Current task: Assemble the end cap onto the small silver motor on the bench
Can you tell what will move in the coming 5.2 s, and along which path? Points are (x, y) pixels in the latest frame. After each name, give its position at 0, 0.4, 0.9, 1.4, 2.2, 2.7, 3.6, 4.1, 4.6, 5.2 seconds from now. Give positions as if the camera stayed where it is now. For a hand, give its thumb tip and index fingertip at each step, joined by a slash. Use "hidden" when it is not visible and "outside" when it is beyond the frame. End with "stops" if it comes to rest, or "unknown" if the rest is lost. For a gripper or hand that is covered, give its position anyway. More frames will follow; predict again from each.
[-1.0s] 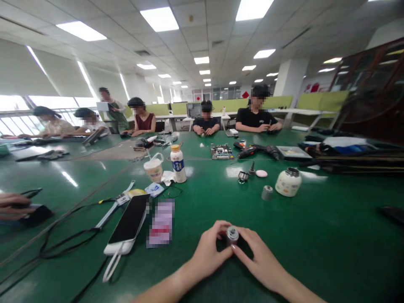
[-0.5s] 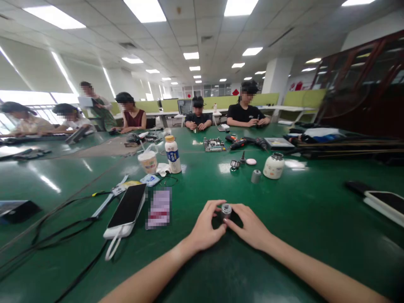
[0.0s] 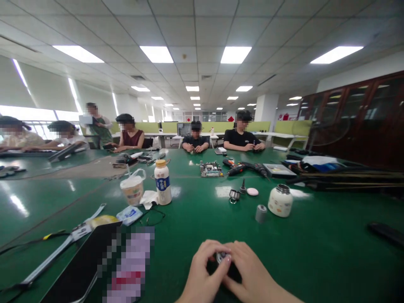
left hand: (228, 259)/(232, 255) (224, 257)/(227, 255) (212, 251)/(215, 248) (225, 256)/(230, 255) (211, 244)/(215, 241) (217, 256)/(223, 251) (194, 225)/(199, 219) (187, 213)/(200, 219) (205, 234)/(208, 223) (230, 274)/(231, 257)
right hand: (222, 275)/(217, 260) (222, 278)/(217, 259) (223, 284)/(217, 260) (222, 278)/(217, 260) (223, 282)/(218, 261) stops

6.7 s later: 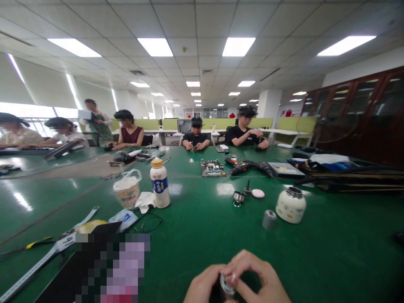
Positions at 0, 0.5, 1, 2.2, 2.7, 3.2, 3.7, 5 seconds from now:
right hand: (229, 275)/(232, 282) (235, 289)/(226, 266) (223, 302)/(218, 284) outside/(218, 283) outside/(219, 284) outside/(218, 284) outside/(218, 285) outside/(218, 279)

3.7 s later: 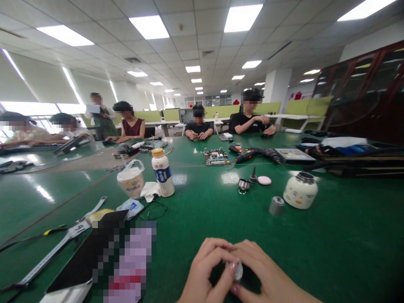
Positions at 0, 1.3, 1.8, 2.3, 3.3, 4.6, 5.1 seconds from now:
small silver motor: (236, 273) (232, 270) (233, 271) (233, 271) (233, 270) stops
left hand: (231, 266)/(239, 266) (153, 243)/(143, 213) (152, 257)/(140, 219) (155, 267)/(148, 221) (121, 294)/(143, 227) (235, 268)/(238, 256) (117, 233)/(97, 230)

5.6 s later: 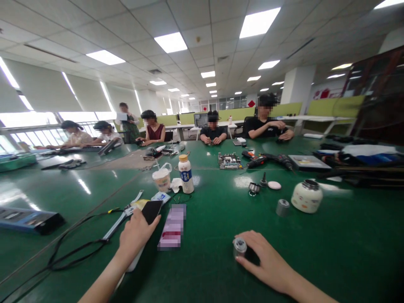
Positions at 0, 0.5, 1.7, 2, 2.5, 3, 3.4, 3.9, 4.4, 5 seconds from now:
small silver motor: (239, 248) (239, 249) (242, 252) (245, 256) (246, 261) (240, 250) stops
left hand: (158, 214)/(143, 214) (183, 223)/(166, 202) (241, 247)/(245, 241) (240, 246)/(244, 240) (238, 242)/(243, 235) (237, 239)/(239, 237) (212, 239)/(213, 239) (237, 243)/(239, 243) (242, 256)/(238, 230) (241, 259)/(243, 240)
right hand: (238, 258)/(234, 243) (238, 259)/(234, 244) (240, 260)/(234, 242) (241, 265)/(235, 242) (242, 267)/(236, 245) (236, 255)/(236, 242) (233, 259)/(238, 250) (235, 258)/(236, 249) (248, 258)/(243, 232) (240, 249)/(239, 242)

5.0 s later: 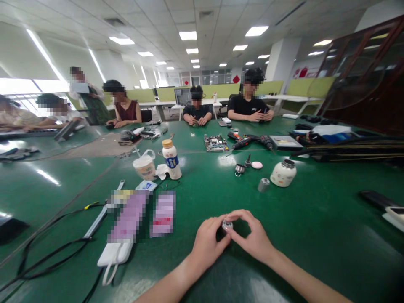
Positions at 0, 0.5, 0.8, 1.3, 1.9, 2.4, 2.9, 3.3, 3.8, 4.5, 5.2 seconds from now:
left hand: (230, 234)/(231, 219) (232, 235)/(231, 219) (236, 238)/(231, 220) (235, 238)/(233, 220) (234, 238)/(228, 213) (226, 226)/(231, 220) (226, 224)/(228, 222) (222, 220)/(226, 217) (218, 217)/(221, 215) (229, 228)/(233, 225) (227, 226)/(231, 221)
right hand: (230, 227)/(229, 222) (244, 215)/(247, 213) (243, 216)/(244, 217) (230, 221)/(231, 225) (239, 225)/(234, 218) (226, 234)/(221, 224) (225, 234)/(220, 224) (224, 235)/(220, 224) (225, 237)/(220, 223) stops

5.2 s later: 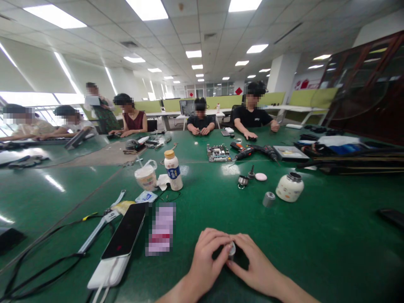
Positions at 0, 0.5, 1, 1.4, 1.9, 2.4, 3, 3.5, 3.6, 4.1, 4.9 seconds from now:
left hand: (229, 248)/(234, 241) (236, 258)/(231, 242) (232, 256)/(230, 243) (239, 260)/(230, 243) (240, 263)/(230, 243) (239, 263)/(230, 245) (238, 260)/(230, 244) (237, 261)/(230, 244) (237, 262)/(230, 244) (238, 263)/(230, 237) (216, 231)/(218, 229)
right hand: (230, 259)/(224, 242) (238, 248)/(228, 245) (227, 245)/(226, 244) (248, 236)/(244, 232) (239, 236)/(238, 235) (228, 244)/(230, 248) (230, 242)/(228, 236) (244, 237)/(244, 236) (239, 239)/(238, 237) (235, 238)/(235, 237) (229, 260)/(224, 249)

